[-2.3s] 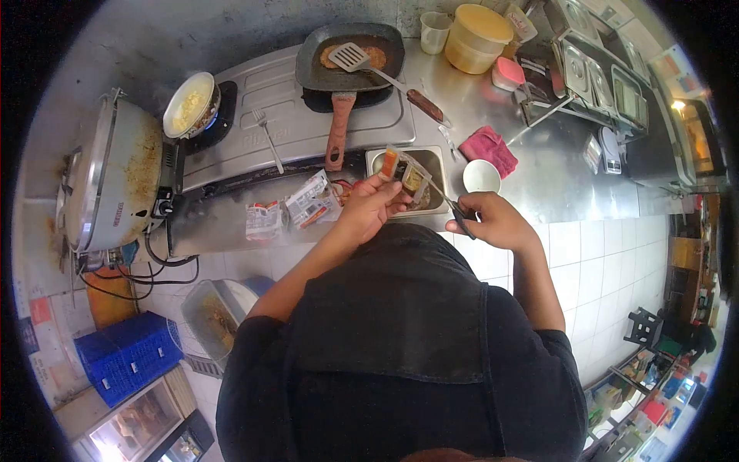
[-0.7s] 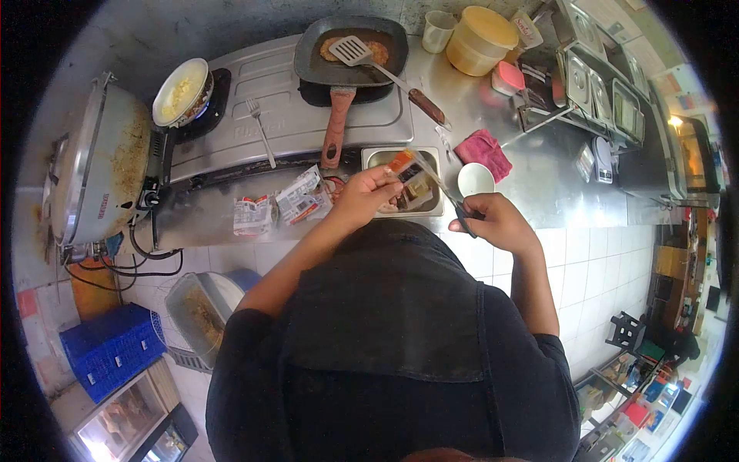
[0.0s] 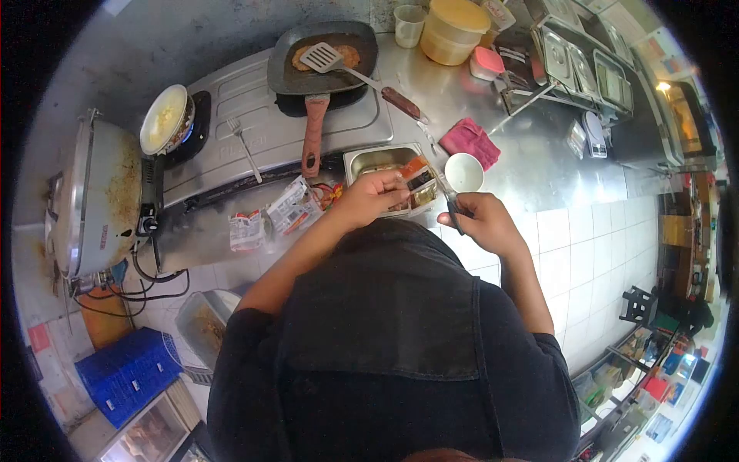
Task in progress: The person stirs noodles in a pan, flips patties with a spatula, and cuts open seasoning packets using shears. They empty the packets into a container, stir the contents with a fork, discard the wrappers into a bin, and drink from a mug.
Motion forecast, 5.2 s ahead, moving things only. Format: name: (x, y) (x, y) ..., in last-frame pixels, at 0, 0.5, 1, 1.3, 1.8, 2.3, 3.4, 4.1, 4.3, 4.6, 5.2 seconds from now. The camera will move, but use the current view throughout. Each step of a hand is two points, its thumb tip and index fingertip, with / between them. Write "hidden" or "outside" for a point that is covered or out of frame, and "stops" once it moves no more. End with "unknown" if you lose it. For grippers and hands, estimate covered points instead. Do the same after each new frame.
black-handled kitchen shears: (449, 201) (467, 206) (456, 221) (450, 212) (449, 220) stops
clear sauce and oil sachet: (419, 180) (443, 194) (412, 183) (375, 185) (376, 182) (378, 186) (383, 180) (379, 183) (374, 182) (379, 182) (408, 161)
left hand: (407, 191)/(408, 191) (430, 201)/(433, 201) (399, 199)/(413, 187) (367, 199)/(376, 190) (359, 183)/(361, 179) (368, 172)/(372, 168) (380, 173)/(370, 169) (375, 177)/(372, 174) (371, 176)/(368, 172) (377, 178)/(374, 174) (371, 177)/(368, 189)
right hand: (440, 216)/(464, 221) (460, 216)/(476, 231) (453, 227)/(464, 230) (451, 222)/(467, 216) (431, 183)/(436, 177) (388, 176)/(384, 170) (392, 184)/(391, 180) (386, 176)/(378, 170) (384, 177)/(377, 170) (383, 184)/(382, 175) (409, 166)/(412, 156)

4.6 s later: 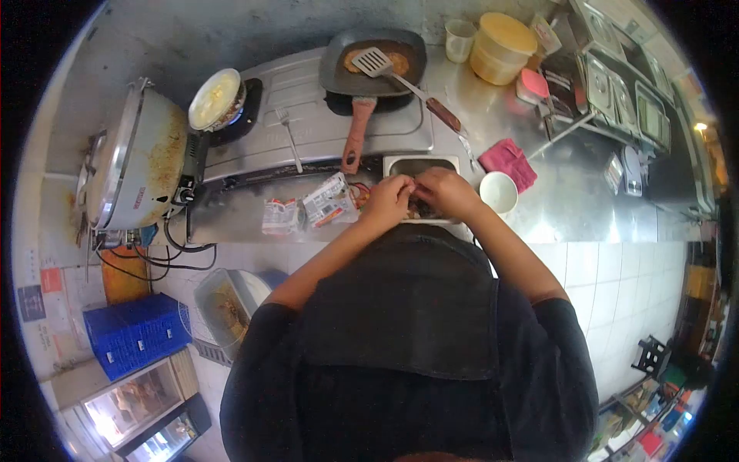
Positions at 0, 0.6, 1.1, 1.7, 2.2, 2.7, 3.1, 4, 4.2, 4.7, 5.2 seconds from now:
clear sauce and oil sachet: (415, 188) (444, 172) (431, 178) (437, 181) (438, 175) (431, 188) (426, 194) hidden hidden hidden hidden
large white noodle wrapper: (329, 201) (329, 201) (329, 201) (329, 201) (329, 201) (332, 194) (337, 193) (341, 206) (343, 201) (343, 201) (355, 198)
small white and orange wrapper: (281, 216) (281, 216) (281, 216) (281, 216) (281, 216) (281, 216) (281, 216) (281, 216) (290, 214) (306, 215) (355, 202)
left hand: (413, 184)/(410, 180) (407, 182)/(403, 194) (417, 184)/(417, 191) (418, 180)/(413, 191) (402, 183)/(394, 199) (336, 194)/(325, 182) (324, 203)/(325, 187) (317, 213)/(319, 195) (286, 215)/(274, 190) (298, 221)/(289, 187) (344, 210)/(342, 187)
right hand: (418, 191)/(417, 182) (445, 177)/(448, 168) (425, 185)/(419, 188) (423, 180)/(417, 184) (426, 175)/(431, 189) (426, 192)/(431, 186) (431, 199)/(430, 187) (336, 220)/(340, 197) (391, 257)/(391, 250) (368, 214)/(375, 215) (354, 205)/(374, 194)

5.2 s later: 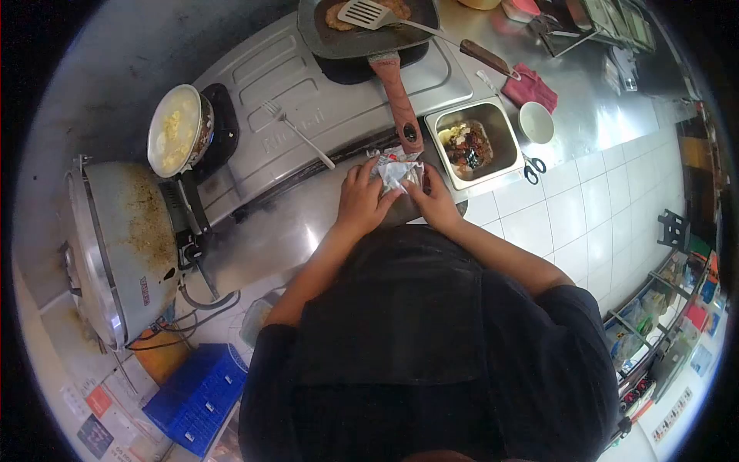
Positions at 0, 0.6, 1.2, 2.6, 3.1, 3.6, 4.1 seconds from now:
large white noodle wrapper: (396, 172) (384, 202) (363, 213) (399, 265) (493, 164) (484, 232) (430, 282)
small white and orange wrapper: (391, 176) hidden hidden hidden (495, 201) (487, 256) (443, 287)
colorful red noodle wrapper: (411, 165) hidden hidden hidden (505, 141) (504, 220) (421, 282)
small white packet strip: (486, 81) (486, 81) (486, 81) (473, 48) (549, 161) hidden hidden
left hand: (398, 192)/(384, 166) (391, 213)/(395, 200) (368, 206)/(362, 198) (404, 254)/(388, 256) (501, 173)/(485, 161) (505, 245)/(494, 222) (451, 289)/(433, 276)
right hand: (406, 182)/(417, 161) (425, 213)/(409, 174) (666, 170)/(661, 164) (468, 39)/(464, 32) (548, 160)/(548, 154) (529, 252)/(522, 244) (520, 183)/(518, 168)

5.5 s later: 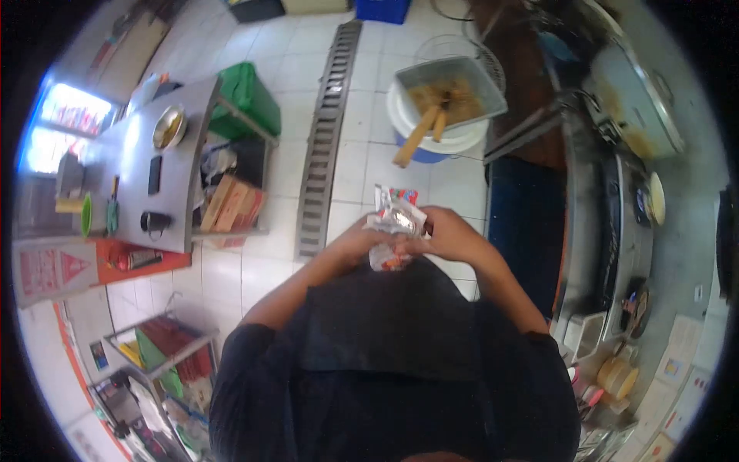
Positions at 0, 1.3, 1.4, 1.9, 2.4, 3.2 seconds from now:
large white noodle wrapper: (396, 219) (175, 136) (177, 140) (186, 140) (278, 61) (219, 80)
left hand: (400, 236)/(405, 220) (180, 129)/(180, 130) (181, 135)/(179, 137) (186, 132)/(184, 142) (274, 60)/(276, 67) (221, 70)/(232, 77)
right hand: (402, 249)/(410, 226) (221, 38)/(214, 40) (245, 37)/(239, 39) (264, 24)/(264, 26) (210, 49)/(211, 51) (233, 9)/(231, 13)

